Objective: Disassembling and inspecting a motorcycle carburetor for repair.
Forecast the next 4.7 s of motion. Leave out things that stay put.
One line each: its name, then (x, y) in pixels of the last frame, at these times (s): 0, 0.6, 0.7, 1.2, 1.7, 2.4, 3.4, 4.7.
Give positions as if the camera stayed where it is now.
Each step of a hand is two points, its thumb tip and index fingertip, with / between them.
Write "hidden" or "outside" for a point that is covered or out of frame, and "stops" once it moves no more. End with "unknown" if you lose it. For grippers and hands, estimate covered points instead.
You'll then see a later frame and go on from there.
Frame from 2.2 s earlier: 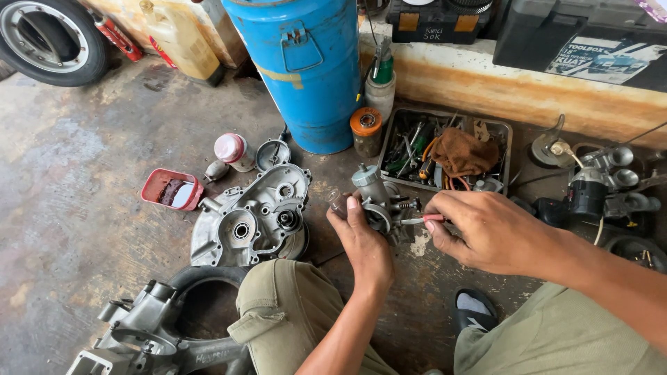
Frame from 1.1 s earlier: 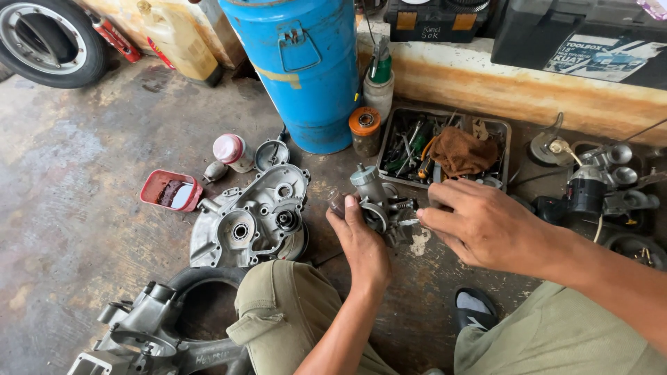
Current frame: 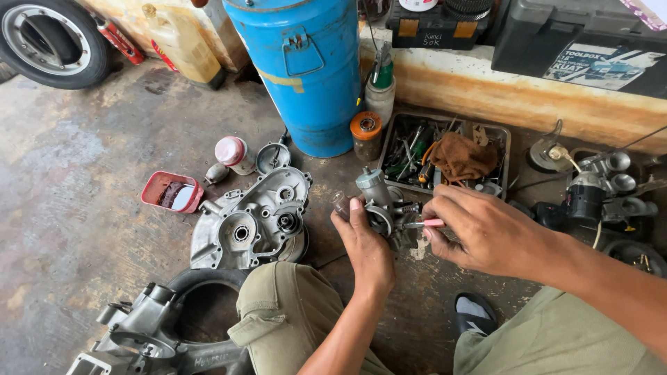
right hand: (423, 229)/(430, 220) (429, 227)/(435, 216) (432, 226)/(439, 220) (431, 233)/(436, 226) (425, 229)/(434, 220) (428, 228)/(427, 223) (428, 225)/(422, 207) (434, 230)/(430, 215)

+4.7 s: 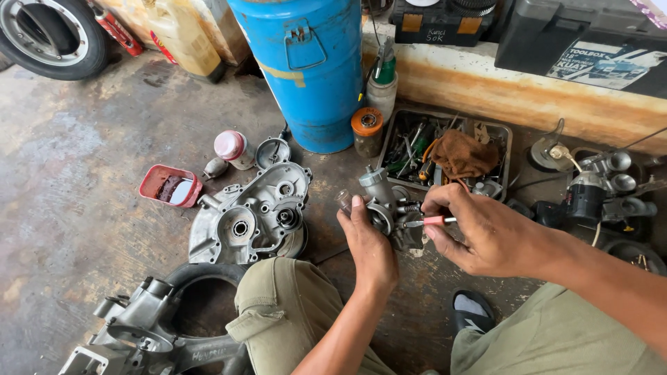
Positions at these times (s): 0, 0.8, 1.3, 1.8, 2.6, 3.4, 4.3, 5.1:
small red-handled screwdriver: (434, 220) (435, 219) (435, 219) (436, 220) (436, 219) (433, 237) (447, 244) (446, 240)
right hand: (435, 228)/(432, 213) (439, 221)/(428, 170) (435, 218)/(430, 205) (433, 223)/(433, 213) (439, 221)/(421, 190) (416, 231)/(411, 220) (420, 225)/(419, 228) (422, 228)/(420, 223)

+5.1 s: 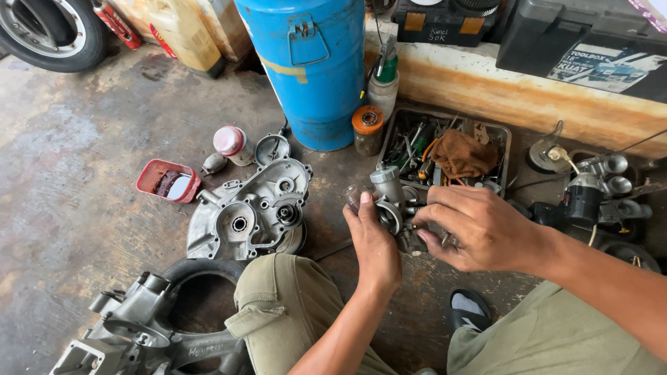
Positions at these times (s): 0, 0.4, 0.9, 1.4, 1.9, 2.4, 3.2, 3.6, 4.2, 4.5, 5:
silver carburetor with fuel filter: (393, 208) (392, 209) (391, 209) (390, 209) (391, 209) (389, 209) (410, 215) (410, 216) (414, 218) (416, 218) (410, 225)
small red-handled screwdriver: (446, 240) (442, 240) (444, 243) (447, 241) (442, 246) (446, 241) (474, 189) (473, 192) (481, 184) (491, 172) (490, 181)
small brass adjustment screw: hidden hidden hidden (413, 226) hidden hidden (433, 201) (431, 203) (445, 193) (458, 178) (458, 187)
left hand: (364, 191)/(372, 196) (363, 192)/(370, 196) (364, 191)/(374, 195) (363, 193)/(372, 194) (365, 192)/(373, 194) (363, 192)/(372, 194) (418, 209)/(382, 194) (417, 213)/(382, 195) (421, 217)/(387, 194) (407, 209)/(400, 189) (363, 192)/(416, 200)
right hand: (423, 227)/(420, 222) (421, 228)/(420, 220) (421, 226)/(423, 225) (423, 225)/(427, 226) (421, 228)/(416, 226) (423, 229)/(419, 225) (442, 204)/(436, 202) (440, 211)/(437, 207) (451, 199)/(445, 196) (461, 183)/(460, 180) (460, 190)/(457, 186)

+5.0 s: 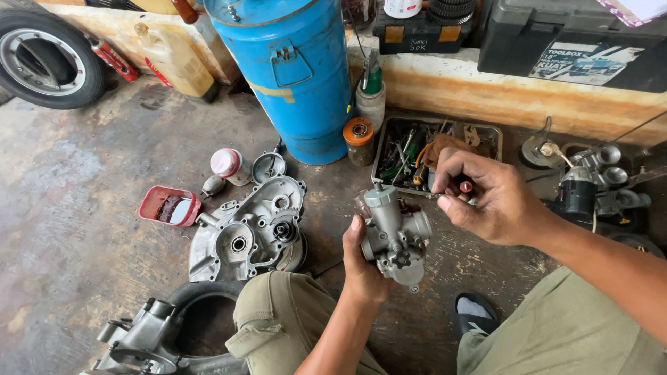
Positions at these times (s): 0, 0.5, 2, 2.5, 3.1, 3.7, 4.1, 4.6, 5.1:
silver carburetor with fuel filter: (394, 235) (388, 231) (396, 226) (395, 227) (398, 227) (400, 228) (401, 229) (404, 231) (409, 232)
small red-handled screwdriver: (466, 187) (463, 191) (451, 205) (452, 210) (454, 213) (466, 222) stops
small brass adjustment screw: (436, 195) (432, 198) (420, 214) (414, 221) (414, 221) (415, 223) (412, 224) (410, 230) (411, 235)
left hand: (345, 207)/(398, 210) (338, 198)/(390, 206) (403, 229)/(370, 200) (409, 227)/(373, 202) (413, 227)/(374, 201) (414, 229)/(380, 202) (405, 231)/(381, 205) (406, 235)/(390, 207) (410, 241)/(393, 207)
right hand: (438, 198)/(435, 194) (436, 201)/(436, 198) (429, 215)/(427, 213) (423, 222)/(419, 219) (425, 221)/(414, 219) (424, 226)/(418, 223) (432, 228)/(422, 222) (426, 235)/(414, 228) (421, 232)/(412, 234)

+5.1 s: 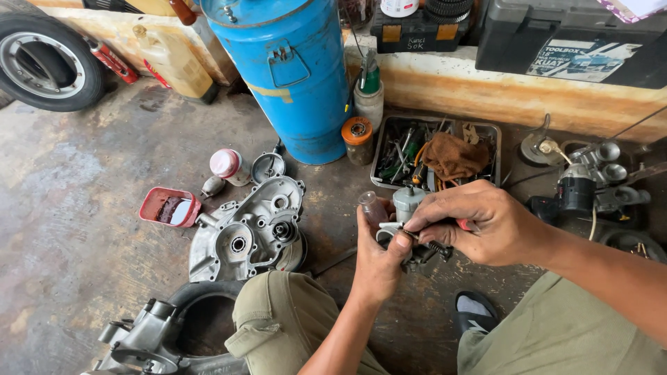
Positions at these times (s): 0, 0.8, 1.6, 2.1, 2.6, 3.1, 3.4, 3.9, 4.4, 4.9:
silver carburetor with fuel filter: (409, 231) (394, 220) (383, 210) (376, 212) stops
small red-handled screwdriver: (465, 224) (472, 203) (469, 203) (450, 232) (451, 233) (442, 242) (438, 245) stops
small brass adjustment screw: (411, 234) (417, 203) (418, 197) (408, 216) (410, 218) hidden hidden hidden hidden hidden
left hand: (410, 241)/(392, 206) (356, 210)/(371, 197) (353, 212)/(354, 195) (351, 212)/(347, 198) (353, 214)/(344, 196) (359, 214)/(351, 196) stops
right hand: (420, 232)/(411, 233) (435, 207)/(423, 202) (430, 205)/(424, 194) (424, 221)/(415, 212) (427, 221)/(419, 215) (417, 220)/(416, 219) (416, 220)/(414, 220) (414, 221)/(412, 221) (413, 222)/(413, 222) (415, 223)/(407, 223)

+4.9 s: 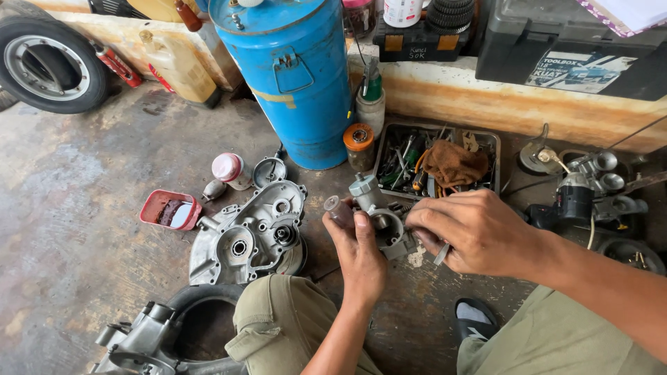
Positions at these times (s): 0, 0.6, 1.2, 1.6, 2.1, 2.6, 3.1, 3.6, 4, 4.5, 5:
small red-handled screwdriver: (443, 252) (437, 214) (424, 216) (423, 218) (424, 219) (427, 219) (426, 219) (433, 216) stops
left hand: (364, 216)/(357, 201) (342, 213)/(358, 203) stops
right hand: (418, 228)/(411, 228) (440, 217)/(433, 208) (436, 220)/(424, 211) (438, 223)/(423, 212) (438, 224)/(429, 216) (436, 227)/(423, 216) (437, 224)/(426, 215) (434, 232)/(428, 215) (436, 226)/(431, 214) (434, 226)/(427, 217) (427, 234)/(426, 212)

